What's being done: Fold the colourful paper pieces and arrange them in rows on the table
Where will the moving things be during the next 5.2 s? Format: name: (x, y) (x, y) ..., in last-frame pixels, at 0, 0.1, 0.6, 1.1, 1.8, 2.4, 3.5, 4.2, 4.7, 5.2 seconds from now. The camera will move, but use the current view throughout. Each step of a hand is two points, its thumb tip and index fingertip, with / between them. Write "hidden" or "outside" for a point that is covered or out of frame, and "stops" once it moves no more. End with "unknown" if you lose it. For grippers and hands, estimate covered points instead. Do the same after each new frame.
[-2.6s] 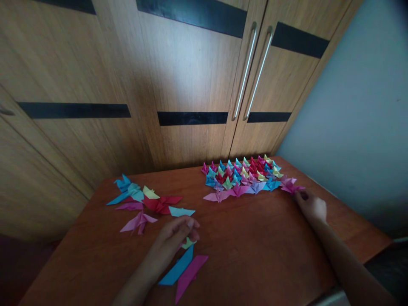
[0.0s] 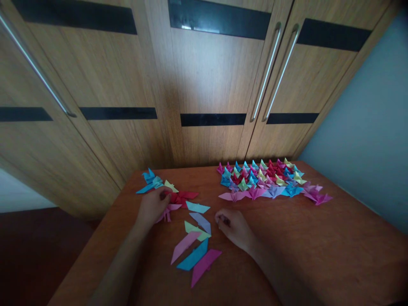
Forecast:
red paper crane: (178, 199) (178, 197) (187, 190) (206, 211) (210, 217) (207, 219) (205, 219) (207, 226) stops
left hand: (170, 195)/(172, 193) (167, 192)/(169, 191) (177, 193)/(176, 188) (204, 213)/(203, 201) (210, 220)/(211, 227) (210, 223)/(212, 223) (206, 222)/(210, 223) (211, 228)/(210, 233) (209, 230)/(210, 229) (208, 227)/(211, 224)
right hand: (219, 220)/(216, 223) (219, 220)/(216, 224) (217, 216)/(213, 214) (214, 204)/(213, 207) (215, 218)/(212, 223) (219, 222)/(215, 224) (214, 216)/(211, 216) (213, 226)/(218, 222) (214, 223)/(219, 222) (217, 221)/(218, 224)

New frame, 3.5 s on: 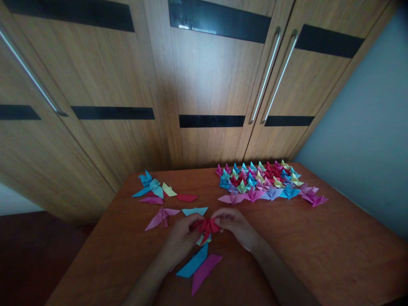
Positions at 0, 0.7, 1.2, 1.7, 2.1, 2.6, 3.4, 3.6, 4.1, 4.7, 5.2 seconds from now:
red paper crane: (208, 226) (210, 234) (211, 233) (211, 231) (212, 231) (211, 225) (210, 224) (209, 228) (212, 230) (212, 225) (203, 212)
left hand: (207, 227)/(211, 228) (213, 233)/(211, 239) (210, 235)/(211, 234) (209, 233)/(212, 229) (212, 233)/(213, 233) (208, 225)/(208, 228) (208, 224)/(208, 229) (212, 232)/(210, 229) (204, 229)/(205, 234) (193, 225)/(194, 233) (189, 211)/(190, 222)
right hand: (215, 220)/(211, 221) (215, 231)/(219, 227) (216, 228)/(220, 227) (219, 226)/(219, 228) (220, 228)/(223, 228) (217, 227)/(218, 221) (218, 222)/(217, 223) (216, 225)/(214, 228) (227, 225)/(223, 230) (238, 216)/(236, 227) (233, 202)/(234, 219)

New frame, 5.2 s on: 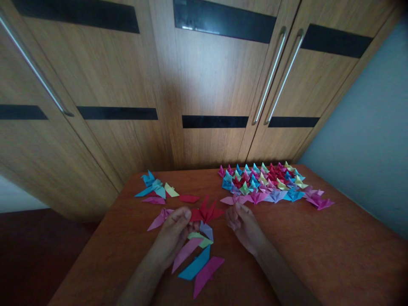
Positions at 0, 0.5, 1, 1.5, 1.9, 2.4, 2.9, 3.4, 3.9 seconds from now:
red paper crane: (206, 213) (211, 215) (219, 210) (288, 208) (300, 211) (300, 206) stops
left hand: (192, 212)/(192, 223) (208, 220)/(206, 230) (208, 221)/(208, 231) (206, 216)/(211, 226) (208, 216)/(212, 226) (208, 219)/(213, 228) stops
right hand: (237, 204)/(237, 221) (220, 212)/(221, 220) (228, 210)/(228, 216) (296, 215)/(299, 218) (308, 217)/(312, 217) (306, 209)/(310, 212) stops

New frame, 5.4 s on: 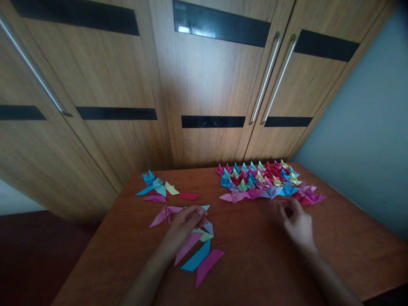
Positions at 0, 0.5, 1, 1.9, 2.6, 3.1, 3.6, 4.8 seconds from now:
pink paper crane: (165, 214) (167, 214) (166, 206) (217, 194) (212, 205) (213, 215) (218, 211) (213, 203)
left hand: (204, 212)/(208, 217) (160, 216)/(164, 201) (166, 209)/(165, 211) (216, 209)/(212, 198) (203, 203)/(204, 209) (209, 219)/(212, 222) (212, 216)/(213, 218) (207, 207)/(206, 216)
right hand: (279, 205)/(281, 201) (212, 216)/(207, 207) (216, 214)/(210, 208) (227, 199)/(223, 204) (224, 200)/(222, 204) (217, 212)/(215, 218) (227, 206)/(225, 212) (227, 205)/(228, 213)

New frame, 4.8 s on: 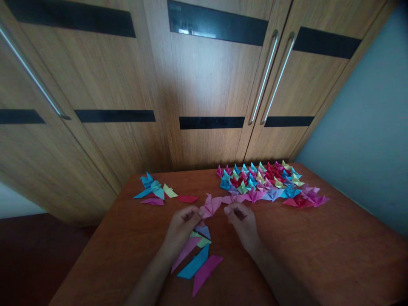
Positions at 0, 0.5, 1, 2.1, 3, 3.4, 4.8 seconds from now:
pink paper crane: (210, 207) (220, 204) (275, 208) (281, 204) stops
light blue paper crane: (157, 189) (157, 189) (157, 189) (157, 189) (157, 189) (157, 189) (177, 201)
blue paper crane: (147, 180) (147, 180) (147, 180) (147, 180) (147, 180) (147, 180) (162, 187)
flat blue folded paper: (143, 194) (143, 194) (143, 194) (143, 194) (143, 194) hidden (166, 201)
yellow paper boat: (170, 191) (170, 191) (170, 191) (170, 191) (170, 191) (170, 191) (180, 192)
flat magenta folded paper: (153, 201) (153, 201) (153, 201) (153, 201) (153, 201) (153, 201) (172, 215)
left hand: (204, 211)/(204, 221) (209, 214)/(209, 226) (207, 212)/(211, 222) (207, 212)/(212, 223) (150, 192)/(142, 183) unknown
right hand: (225, 208)/(227, 217) (225, 208)/(228, 217) (280, 215)/(282, 214) (284, 208)/(287, 209) (207, 217)/(207, 224) stops

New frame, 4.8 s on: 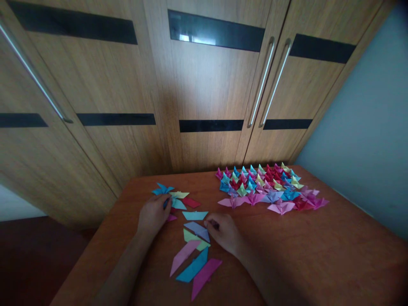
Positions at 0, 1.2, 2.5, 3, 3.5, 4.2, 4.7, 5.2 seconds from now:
light blue paper crane: (177, 203) (202, 217) (205, 222) (204, 220) (205, 223) (206, 222) (200, 217) (206, 234)
flat blue folded paper: (166, 204) (157, 207) stops
flat magenta folded paper: (171, 218) (157, 221) stops
left hand: (171, 200)/(172, 198) (195, 216)/(198, 214) (200, 225)/(202, 230) (191, 219)/(191, 229) (205, 224)/(206, 225) (198, 223)/(199, 226) (188, 212)/(187, 222) (201, 223)/(199, 233)
right hand: (207, 223)/(206, 229) (212, 222)/(208, 224) (219, 219)/(216, 227) (222, 217)/(224, 228) (217, 217)/(217, 227) (219, 218)/(216, 223) (221, 217)/(221, 224) (216, 229)/(212, 221)

